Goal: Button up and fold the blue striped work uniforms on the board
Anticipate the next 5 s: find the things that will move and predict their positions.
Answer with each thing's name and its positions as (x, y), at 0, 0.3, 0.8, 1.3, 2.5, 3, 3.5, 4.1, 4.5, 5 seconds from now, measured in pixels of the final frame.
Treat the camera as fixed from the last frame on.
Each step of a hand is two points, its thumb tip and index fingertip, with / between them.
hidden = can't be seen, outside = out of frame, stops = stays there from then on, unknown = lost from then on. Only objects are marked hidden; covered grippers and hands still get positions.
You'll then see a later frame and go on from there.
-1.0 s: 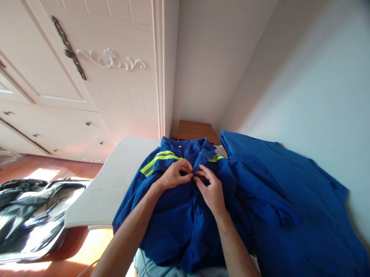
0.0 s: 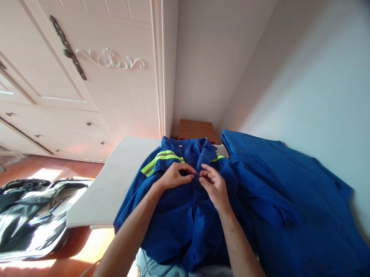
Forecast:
blue work jacket with reflective stripes: (190, 203) (190, 203) (191, 204) (191, 204) (201, 198) (198, 194) stops
left hand: (193, 177)/(196, 174) (195, 177)/(197, 174) (197, 182)/(200, 175) (179, 160)/(177, 158) (196, 155)/(193, 159) (198, 160)/(196, 163) (196, 160)/(198, 160) (198, 158)/(198, 159) stops
right hand: (199, 177)/(201, 165) (200, 176)/(201, 165) (199, 182)/(197, 171) (211, 179)/(214, 165) (205, 157)/(205, 157) (206, 155)/(206, 158) (203, 157)/(204, 158) (204, 158)/(204, 155) (202, 159)/(201, 157) (202, 160)/(200, 157)

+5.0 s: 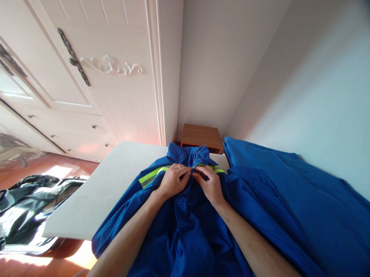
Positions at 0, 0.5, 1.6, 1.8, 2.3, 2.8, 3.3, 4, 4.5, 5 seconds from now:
blue work jacket with reflective stripes: (188, 213) (188, 214) (188, 214) (187, 213) (187, 214) (189, 215) (190, 221) (178, 218) (150, 219) (185, 215)
left hand: (189, 172)/(194, 172) (190, 173)/(194, 171) (186, 172)/(191, 169) (187, 173)/(191, 169) (190, 169)/(192, 172) (189, 172)/(191, 177) (158, 163)/(158, 159) (125, 175)/(116, 183) (103, 135)/(103, 138) (137, 154)/(130, 155)
right hand: (194, 173)/(193, 170) (194, 173)/(192, 170) (194, 172)/(193, 171) (196, 171)/(192, 171) (194, 172)/(193, 173) (195, 173)/(192, 177) (200, 168)/(200, 166) (249, 189)/(257, 177) (352, 125)/(350, 121) outside

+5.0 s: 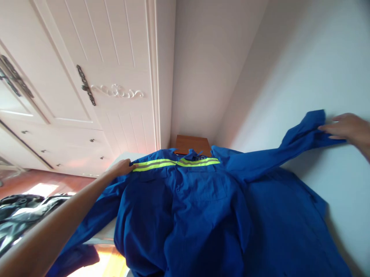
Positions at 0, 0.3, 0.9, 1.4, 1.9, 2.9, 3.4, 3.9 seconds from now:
left hand: (139, 163)/(132, 165) (157, 170)/(159, 161) (156, 192)/(160, 177) (153, 186)/(152, 188) (176, 157)/(169, 153) (151, 174)/(146, 163) (155, 157)/(154, 161) (151, 152)/(150, 156)
right hand: (316, 118)/(326, 114) (234, 146)/(230, 140) (194, 165)/(187, 163) (195, 168)/(193, 165) (199, 176)/(194, 176) (198, 167)/(193, 158) (184, 162)/(180, 162) (191, 151)/(188, 150)

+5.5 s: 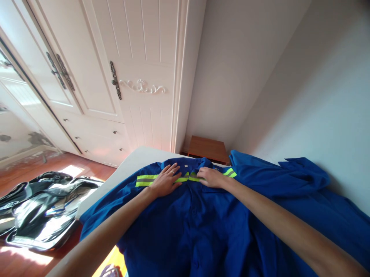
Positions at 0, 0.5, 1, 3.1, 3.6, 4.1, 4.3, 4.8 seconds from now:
blue work jacket with reflective stripes: (193, 218) (191, 217) (191, 217) (185, 210) (183, 208) (183, 206) (185, 208) (188, 206)
left hand: (181, 183)/(183, 173) (162, 166)/(162, 159) (169, 162)/(169, 162) (146, 158)/(139, 163) (129, 169)/(127, 170) (178, 157)/(176, 149) (172, 157)/(172, 158) (169, 144)/(167, 151)
right hand: (199, 179)/(197, 178) (193, 164)/(186, 158) (204, 159)/(203, 161) (182, 151)/(181, 149) (176, 150)/(172, 150) (177, 151)/(173, 146) (191, 154)/(192, 152) (206, 152)/(207, 152)

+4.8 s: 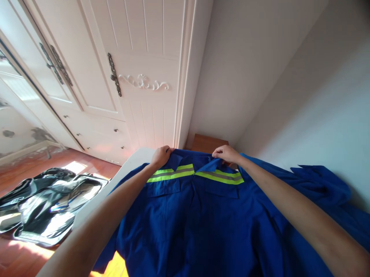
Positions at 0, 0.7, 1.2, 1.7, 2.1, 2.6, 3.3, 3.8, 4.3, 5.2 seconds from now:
blue work jacket with reflective stripes: (193, 215) (191, 217) (191, 219) (191, 221) (192, 223) (193, 224) (194, 226) (192, 226) (193, 222) (193, 222)
left hand: (173, 147)/(171, 154) (185, 166)/(190, 160) (188, 175)/(192, 170) (185, 178)/(187, 165) (176, 171)/(175, 160) (173, 173)/(169, 161) (186, 179)/(191, 170) (184, 184)/(187, 172) (200, 165)/(198, 169) (197, 161)/(192, 170)
right hand: (212, 156)/(213, 157) (213, 168)/(208, 157) (201, 161)/(199, 163) (201, 156)/(197, 154) (202, 175)/(195, 165) (185, 173)/(180, 170) (205, 178)/(196, 164) (208, 181)/(197, 172) (214, 162)/(205, 152) (207, 154)/(207, 157)

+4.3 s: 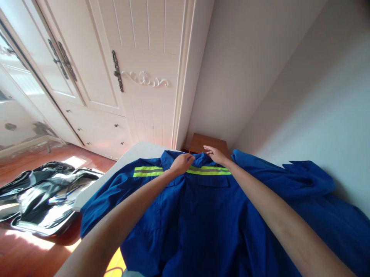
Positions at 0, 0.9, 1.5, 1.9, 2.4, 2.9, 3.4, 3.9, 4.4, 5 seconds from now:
left hand: (195, 157)/(193, 162) (192, 154)/(188, 162) (195, 153)/(191, 165) (203, 158)/(196, 162) (207, 157)/(200, 163) (168, 151)/(166, 150) (169, 141)/(168, 145) (168, 150)/(170, 149) (150, 152)/(144, 158) (167, 148)/(164, 147)
right hand: (209, 157)/(201, 147) (203, 149)/(203, 151) (205, 163)/(205, 152) (207, 164)/(208, 162) (207, 160)/(197, 151) (193, 158)/(196, 153) (206, 145)/(205, 146) (174, 154)/(167, 149) (179, 144)/(177, 143) (196, 156)/(198, 155)

